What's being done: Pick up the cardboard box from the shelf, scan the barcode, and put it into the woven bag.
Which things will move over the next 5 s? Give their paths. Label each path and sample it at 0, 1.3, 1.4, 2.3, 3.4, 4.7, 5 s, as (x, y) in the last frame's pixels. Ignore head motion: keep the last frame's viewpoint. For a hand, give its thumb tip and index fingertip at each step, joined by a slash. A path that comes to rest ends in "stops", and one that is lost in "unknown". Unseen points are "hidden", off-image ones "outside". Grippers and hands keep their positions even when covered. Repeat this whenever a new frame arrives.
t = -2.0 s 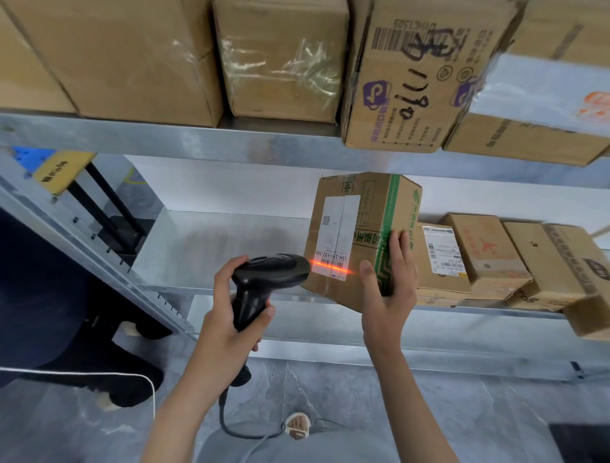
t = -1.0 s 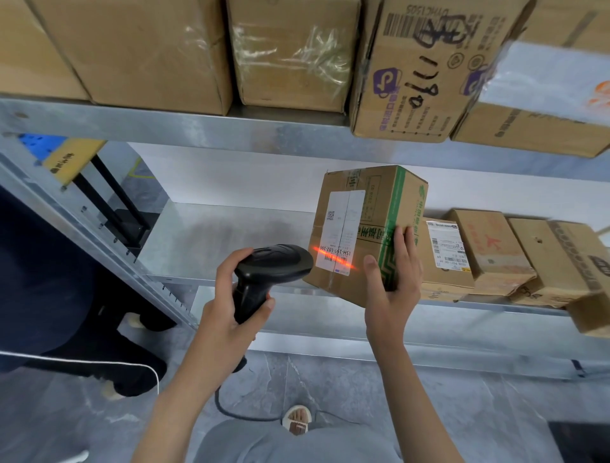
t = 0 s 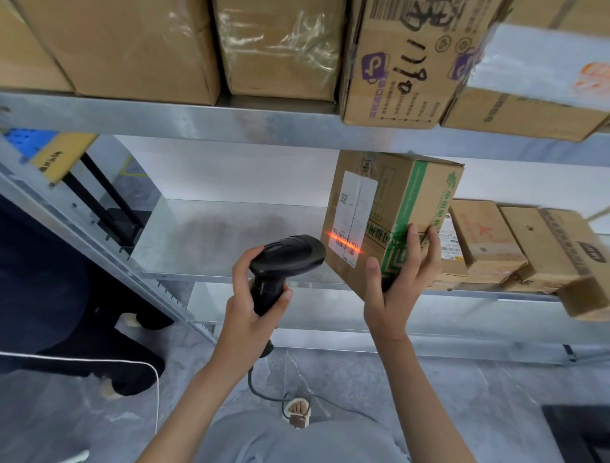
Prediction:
black handheld barcode scanner: (278, 267) (299, 259) (298, 259) (272, 260) (380, 241) outside outside
cardboard box with green stripe and green print: (389, 218) (392, 217) (393, 217) (389, 215) (528, 257) outside outside
left hand: (290, 296)/(266, 251) (309, 285)/(289, 242) (310, 285)/(288, 242) (282, 289)/(259, 243) (372, 270)/(381, 223) outside outside
right hand: (376, 252)/(410, 227) (378, 249)/(411, 224) (379, 249)/(412, 224) (380, 243)/(414, 218) (522, 292)/(574, 275) outside outside

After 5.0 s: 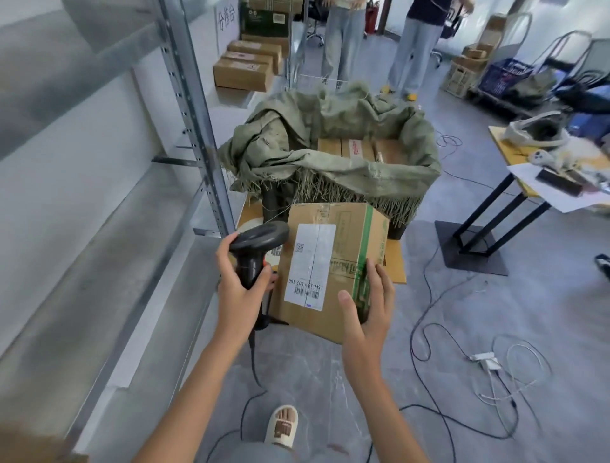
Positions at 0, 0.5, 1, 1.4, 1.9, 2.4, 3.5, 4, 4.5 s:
black handheld barcode scanner: (254, 250) (300, 154) (328, 115) (337, 133) (311, 102) (305, 110) (310, 113) (316, 100) (289, 105)
cardboard box with green stripe and green print: (329, 267) (378, 150) (396, 86) (357, 106) (346, 130) (344, 147) (348, 172) (354, 167) hidden
left hand: (267, 268)/(242, 234) (312, 167)/(286, 136) (337, 131)/(316, 101) (342, 149)/(330, 117) (324, 113)/(301, 92) (317, 120)/(296, 100) (322, 121)/(297, 105) (325, 113)/(306, 89) (298, 126)/(282, 86)
right hand: (344, 291)/(365, 258) (390, 170)/(426, 142) (411, 94)/(426, 72) (362, 126)/(362, 99) (352, 151)/(335, 130) (354, 167)/(339, 151) (332, 189)/(319, 174) (337, 144)/(327, 133) (294, 108)/(277, 93)

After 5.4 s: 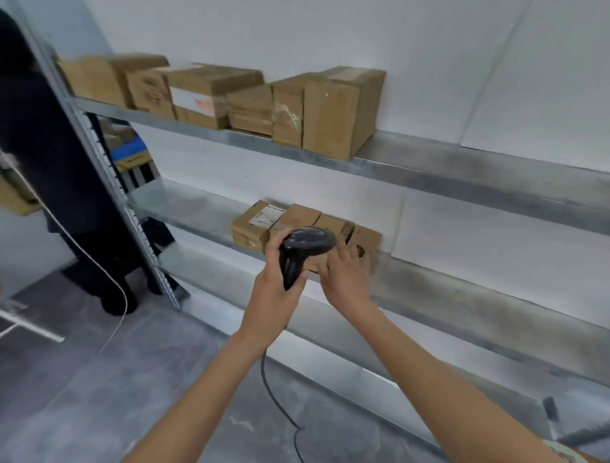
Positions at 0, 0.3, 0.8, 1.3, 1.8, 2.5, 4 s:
black handheld barcode scanner: (300, 248) (220, 241) (183, 209) (195, 208) (216, 208) (201, 220) (161, 179)
small cardboard box with white and yellow label: (257, 225) (257, 225) (257, 225) (248, 220) (248, 227) (224, 224) (222, 190)
left hand: (305, 271)/(293, 228) (227, 260)/(207, 223) (190, 224)/(173, 193) (200, 219)/(187, 199) (219, 215)/(209, 202) (204, 222)/(200, 215) (160, 193)/(158, 167)
right hand: (321, 256)/(329, 236) (256, 246)/(265, 225) (232, 225)/(240, 215) (225, 225)/(235, 217) (250, 220)/(270, 215) (224, 214)/(237, 208) (192, 189)/(217, 185)

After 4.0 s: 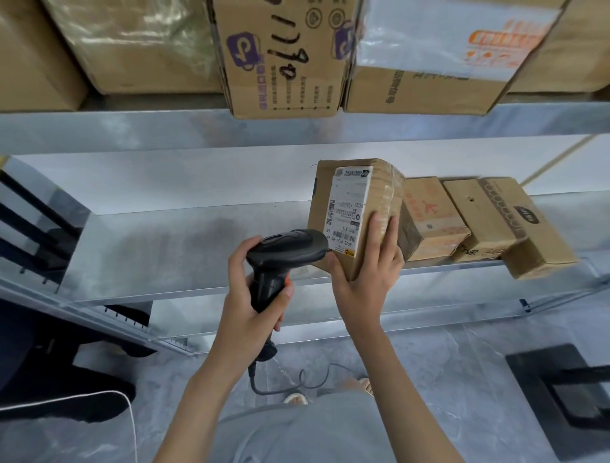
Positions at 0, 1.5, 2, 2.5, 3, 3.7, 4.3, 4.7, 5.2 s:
black handheld barcode scanner: (278, 261) outside outside outside outside outside outside stops
small cardboard box with white and yellow label: (355, 215) outside outside outside outside outside outside outside outside
left hand: (288, 287)/(263, 239) outside outside outside outside outside outside outside outside
right hand: (333, 246)/(376, 216) outside outside outside outside outside outside outside outside

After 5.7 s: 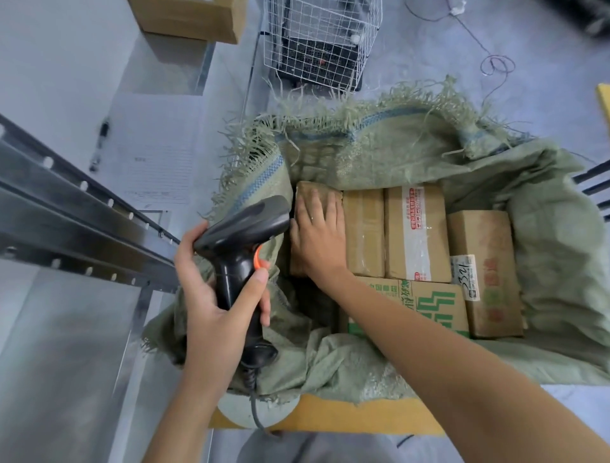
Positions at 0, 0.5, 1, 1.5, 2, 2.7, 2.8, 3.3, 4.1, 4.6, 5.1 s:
black handheld barcode scanner: (238, 243) (243, 243) (239, 250) (231, 316) hidden hidden hidden hidden hidden hidden hidden
small cardboard box with white and yellow label: (315, 229) (313, 229) (315, 232) (342, 281) hidden hidden hidden hidden hidden hidden hidden
left hand: (262, 271)/(219, 224) (264, 273)/(224, 225) (262, 274)/(218, 232) (251, 320)/(193, 312) unknown
right hand: (295, 223)/(303, 200) (296, 216)/(304, 187) (303, 214)/(307, 183) (313, 224)/(303, 174) outside unknown

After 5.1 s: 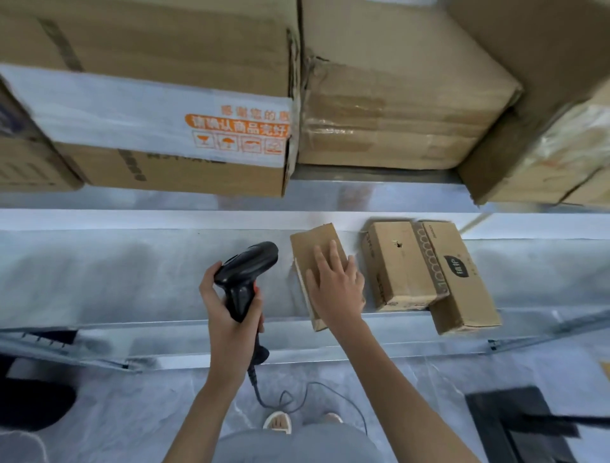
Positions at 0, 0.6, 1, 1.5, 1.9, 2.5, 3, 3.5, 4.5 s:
black handheld barcode scanner: (243, 274) (230, 292) (246, 306) (239, 292) (243, 297) (242, 299) (239, 299) (287, 270) outside
cardboard box with red airplane print: (322, 273) (323, 270) (332, 268) (323, 273) (322, 274) (323, 272) (323, 275) (385, 282) outside
left hand: (256, 293)/(230, 264) (245, 312)/(215, 281) (255, 329)/(231, 294) (228, 316)/(234, 272) (217, 330)/(236, 283) (217, 320)/(235, 279) (212, 320)/(232, 281) (281, 301)/(273, 253) outside
right hand: (310, 269)/(319, 246) (318, 269)/(333, 243) (349, 274)/(369, 248) (343, 267)/(349, 239) (339, 265)/(346, 238) (340, 264)/(345, 236) (338, 268)/(345, 239) (425, 285)/(430, 252) outside

